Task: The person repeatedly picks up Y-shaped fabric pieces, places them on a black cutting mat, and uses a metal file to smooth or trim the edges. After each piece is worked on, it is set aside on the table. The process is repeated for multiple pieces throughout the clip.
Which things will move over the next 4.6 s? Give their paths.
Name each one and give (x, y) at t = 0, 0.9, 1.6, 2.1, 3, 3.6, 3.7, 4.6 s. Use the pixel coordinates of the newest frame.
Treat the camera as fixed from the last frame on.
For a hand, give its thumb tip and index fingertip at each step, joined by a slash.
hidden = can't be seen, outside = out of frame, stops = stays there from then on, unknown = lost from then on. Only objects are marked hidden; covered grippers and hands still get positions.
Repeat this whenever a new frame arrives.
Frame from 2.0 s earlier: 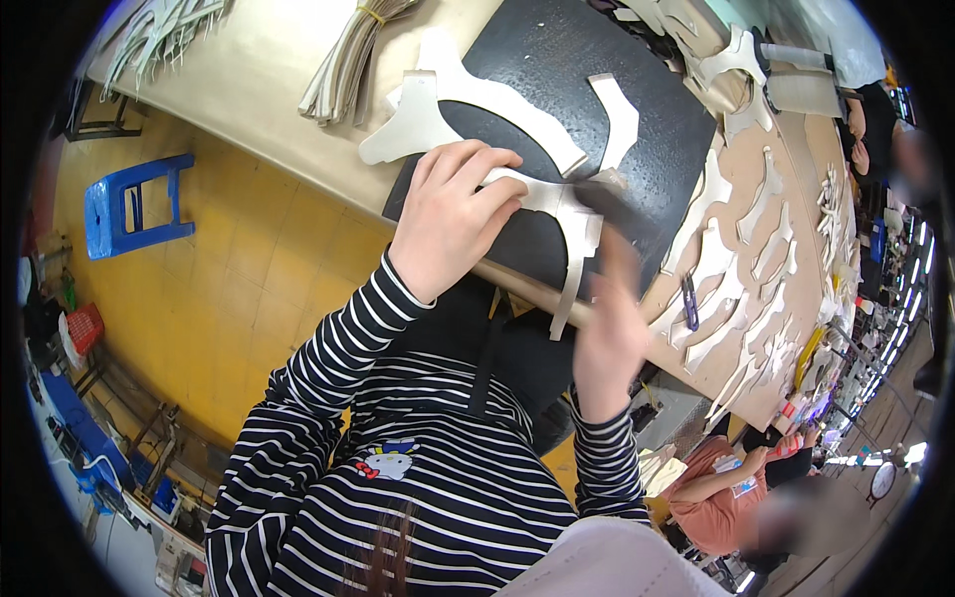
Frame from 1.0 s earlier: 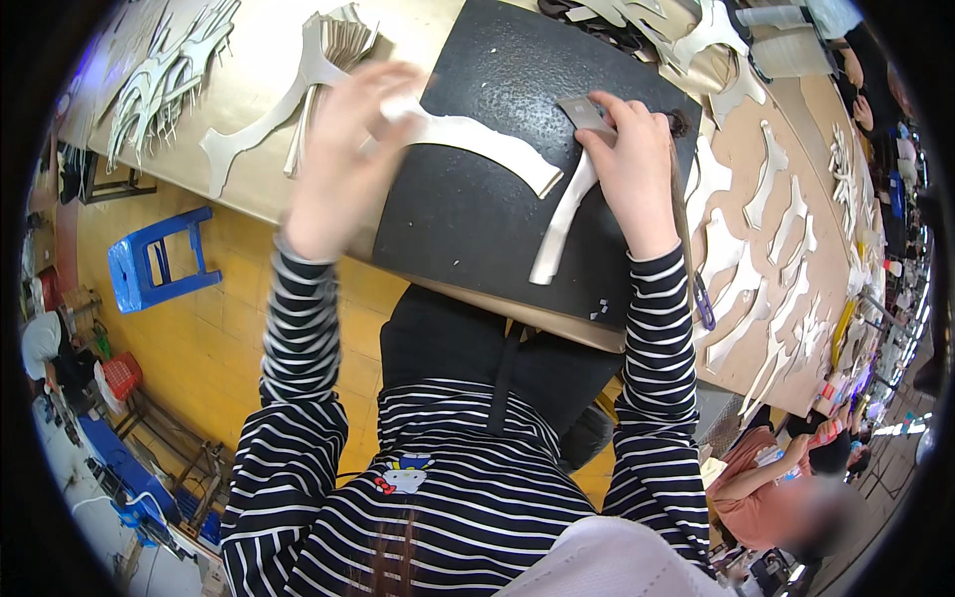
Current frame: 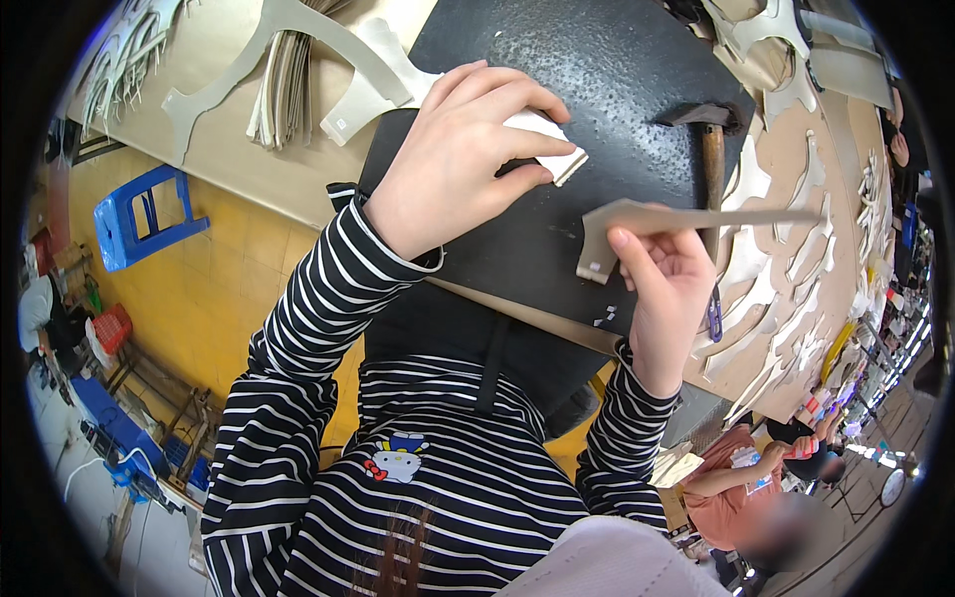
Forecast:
large cream Y-shaped fabric piece: (515, 122) (529, 134) (534, 131) (537, 132) (533, 128) (529, 126) stops
small cream Y-shaped fabric strap: (642, 218) (619, 190) (608, 195) (609, 194) (610, 190) (611, 191) (612, 190) (618, 179)
right hand: (615, 235)/(625, 219) (596, 205)/(613, 189) (593, 210)/(607, 198) (593, 207)/(612, 192) (591, 207)/(602, 184) (591, 206)/(606, 186) (591, 203)/(604, 184) (595, 182)/(606, 179)

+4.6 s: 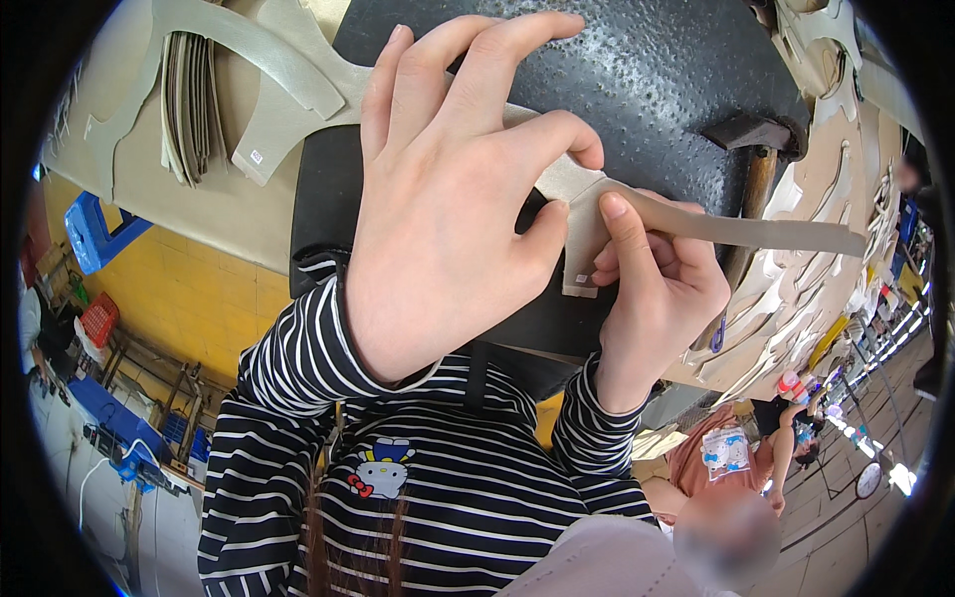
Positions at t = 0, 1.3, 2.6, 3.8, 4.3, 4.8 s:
wooden-handled hammer: (758, 179) (758, 179) (632, 297) (708, 243) stops
joined cream fabric piece with strap: (146, 72) (146, 72) (146, 72) (146, 72) (202, 13) hidden
large cream Y-shaped fabric piece: (516, 115) (520, 124) (423, 75) (647, 199) hidden hidden
small cream Y-shaped fabric strap: (642, 212) (654, 187) (674, 184) (487, 326) hidden hidden
left hand: (538, 191)/(569, 162) (524, 189)/(579, 163) (458, 133)/(507, 135) (413, 347)/(429, 295) (167, 66)/(158, 64) unknown
right hand: (607, 199)/(620, 192) (613, 164)/(652, 163) (667, 331)/(726, 303) (532, 338)/(509, 263) unknown

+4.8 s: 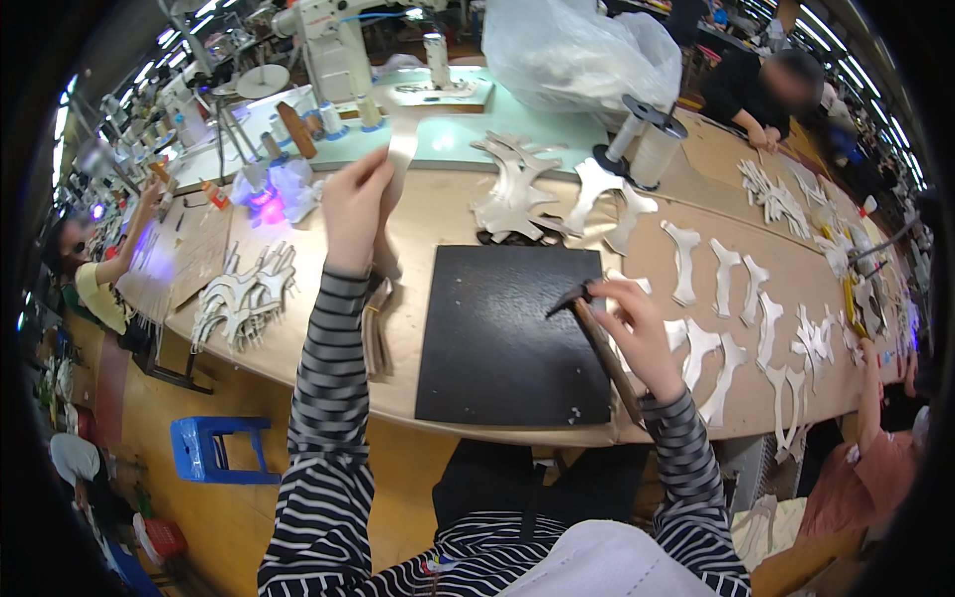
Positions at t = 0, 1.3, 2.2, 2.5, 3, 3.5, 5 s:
purple thread snips: (669, 380) (669, 380) (669, 380) (669, 380) (669, 380) (669, 380) (576, 381)
large cream Y-shaped fabric piece: hidden (765, 527) (719, 549) (725, 540) (771, 507) (558, 362) (487, 344)
large cream Y-shaped fabric piece: hidden (765, 527) (720, 548) (726, 540) (772, 506) (553, 357) (455, 329)
small cream Y-shaped fabric strap: hidden hidden (744, 531) (748, 525) (776, 505) (597, 318) (554, 362)
small cream Y-shaped fabric strap: hidden hidden (743, 531) (747, 526) (775, 506) (542, 324) (494, 322)
left hand: (385, 170)/(385, 153) (492, 383)/(497, 378) (493, 367)/(496, 363) (495, 368)/(496, 363) (518, 375)/(519, 366) (554, 413)/(554, 389) (497, 354)/(491, 338)
right hand: (603, 317)/(601, 292) (759, 426)/(768, 417) (724, 531)/(751, 542) (726, 528)/(751, 535) (748, 518)/(772, 518) (571, 384)/(595, 334) (558, 388)/(570, 363)

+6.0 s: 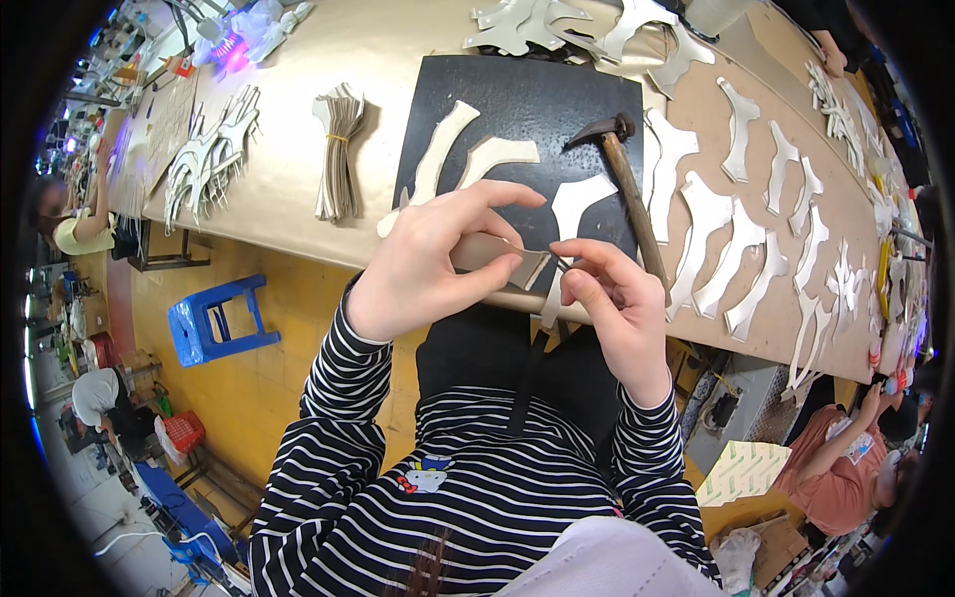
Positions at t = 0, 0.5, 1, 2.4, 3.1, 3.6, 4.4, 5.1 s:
purple thread snips: (567, 264) (555, 275) (551, 289) hidden hidden (502, 176) hidden hidden
large cream Y-shaped fabric piece: (485, 254) (490, 265) (492, 273) (474, 201) (426, 216) (471, 183) (507, 180) (507, 180)
large cream Y-shaped fabric piece: (433, 161) (433, 161) (433, 161) (380, 129) (367, 148) (350, 144) (539, 221) (575, 322)
small cream Y-shaped fabric strap: (485, 154) (485, 154) (485, 154) (485, 154) (499, 180) (382, 115) stops
left hand: (507, 256)/(529, 195) (511, 275)/(537, 220) (512, 285)/(540, 233) (355, 104)/(359, 78) (341, 100)/(360, 86) (272, 95)/(289, 64) (539, 239)/(544, 216) (571, 270)/(563, 240)
right hand: (567, 276)/(554, 249) (561, 283)/(550, 266) (558, 297)/(552, 289) (490, 263)/(502, 219) (450, 237)/(443, 207) (508, 186)/(513, 149) (590, 250)/(583, 215) (605, 258)/(591, 225)

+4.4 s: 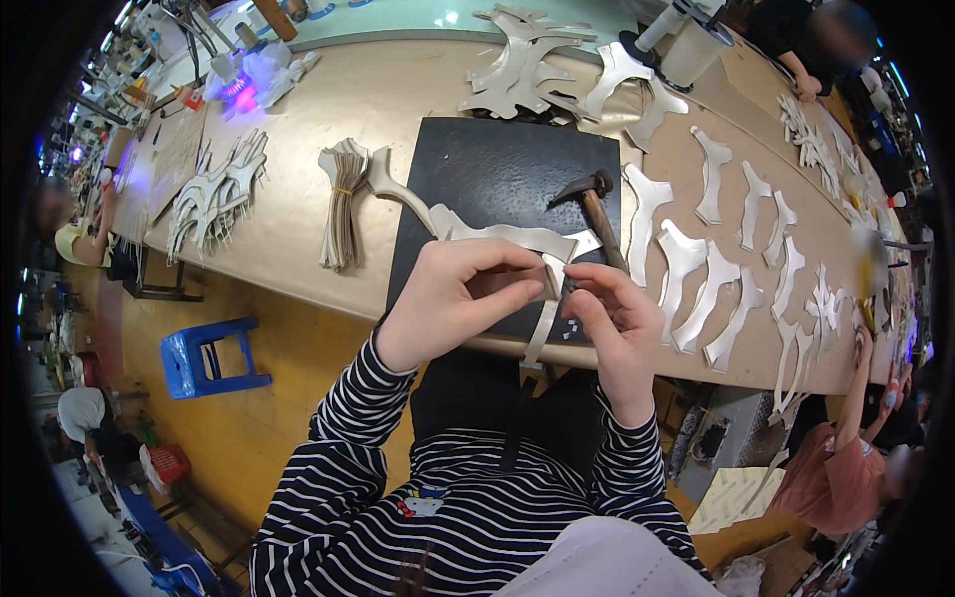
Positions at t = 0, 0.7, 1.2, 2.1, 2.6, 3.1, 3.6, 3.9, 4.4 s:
purple thread snips: hidden hidden hidden (640, 316) (678, 286) stops
large cream Y-shaped fabric piece: (500, 236) (500, 236) (500, 236) (500, 236) (498, 236) (489, 209) (536, 233) (533, 141) (509, 164)
large cream Y-shaped fabric piece: (530, 273) (558, 358) (561, 364) (497, 313) (440, 281) (428, 274) (383, 254) (376, 256) (434, 253)
left hand: (530, 288)/(534, 268) (557, 315)/(550, 289) (562, 320)/(553, 292) (478, 285)/(473, 255) (466, 279)/(511, 254) (505, 289)/(530, 274) (466, 217)/(477, 199) (455, 220)/(454, 213) (501, 275)/(520, 254)
right hand: (574, 297)/(568, 267) (586, 303)/(574, 275) (592, 303)/(577, 281) (652, 277)/(641, 252) (570, 270)/(571, 249) (562, 210)/(563, 206) (630, 259)/(634, 249) (605, 166)/(612, 152) (554, 283)/(575, 236)

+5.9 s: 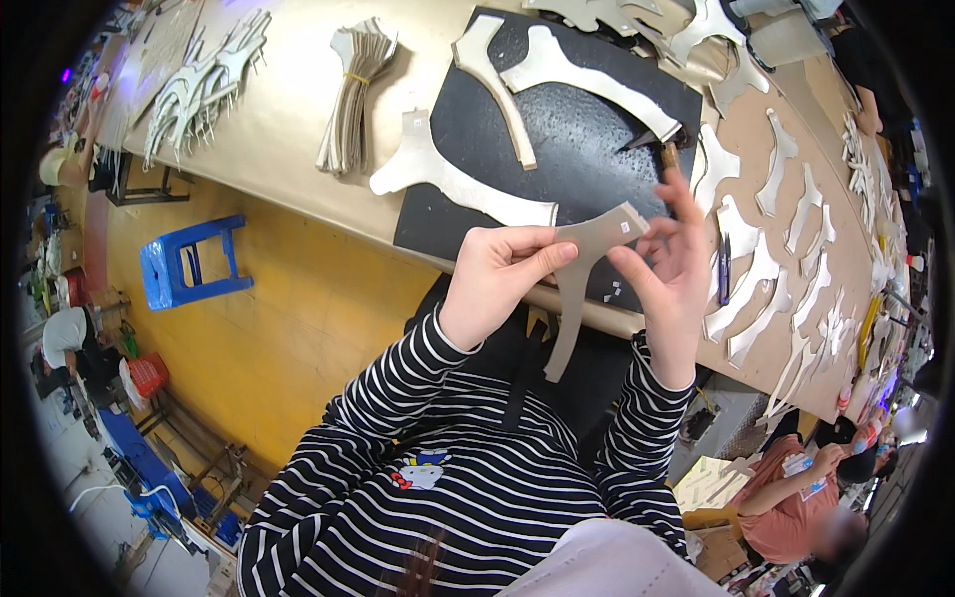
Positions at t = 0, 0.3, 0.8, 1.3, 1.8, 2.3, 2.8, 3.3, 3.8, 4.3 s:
large cream Y-shaped fabric piece: (455, 184) (451, 178) (446, 167) (460, 147) (465, 149) (494, 171) (500, 171) (499, 168) (500, 176) (491, 170)
small cream Y-shaped fabric strap: (582, 246) (596, 244) (573, 225) (561, 212) (558, 214) (553, 208) stops
left hand: (568, 252)/(576, 240) (539, 242)/(541, 211) (529, 217)/(541, 190) (527, 207)/(542, 185) (530, 211)/(544, 188) (542, 203)/(549, 181) (541, 209)/(547, 185) (542, 203)/(551, 178) (534, 221)/(542, 191) (533, 215)/(537, 186)
right hand: (626, 234)/(640, 195) (611, 243)/(611, 231) (591, 228)/(596, 213) (584, 226)/(588, 199) (578, 223)/(590, 207) (574, 217)/(587, 201) stops

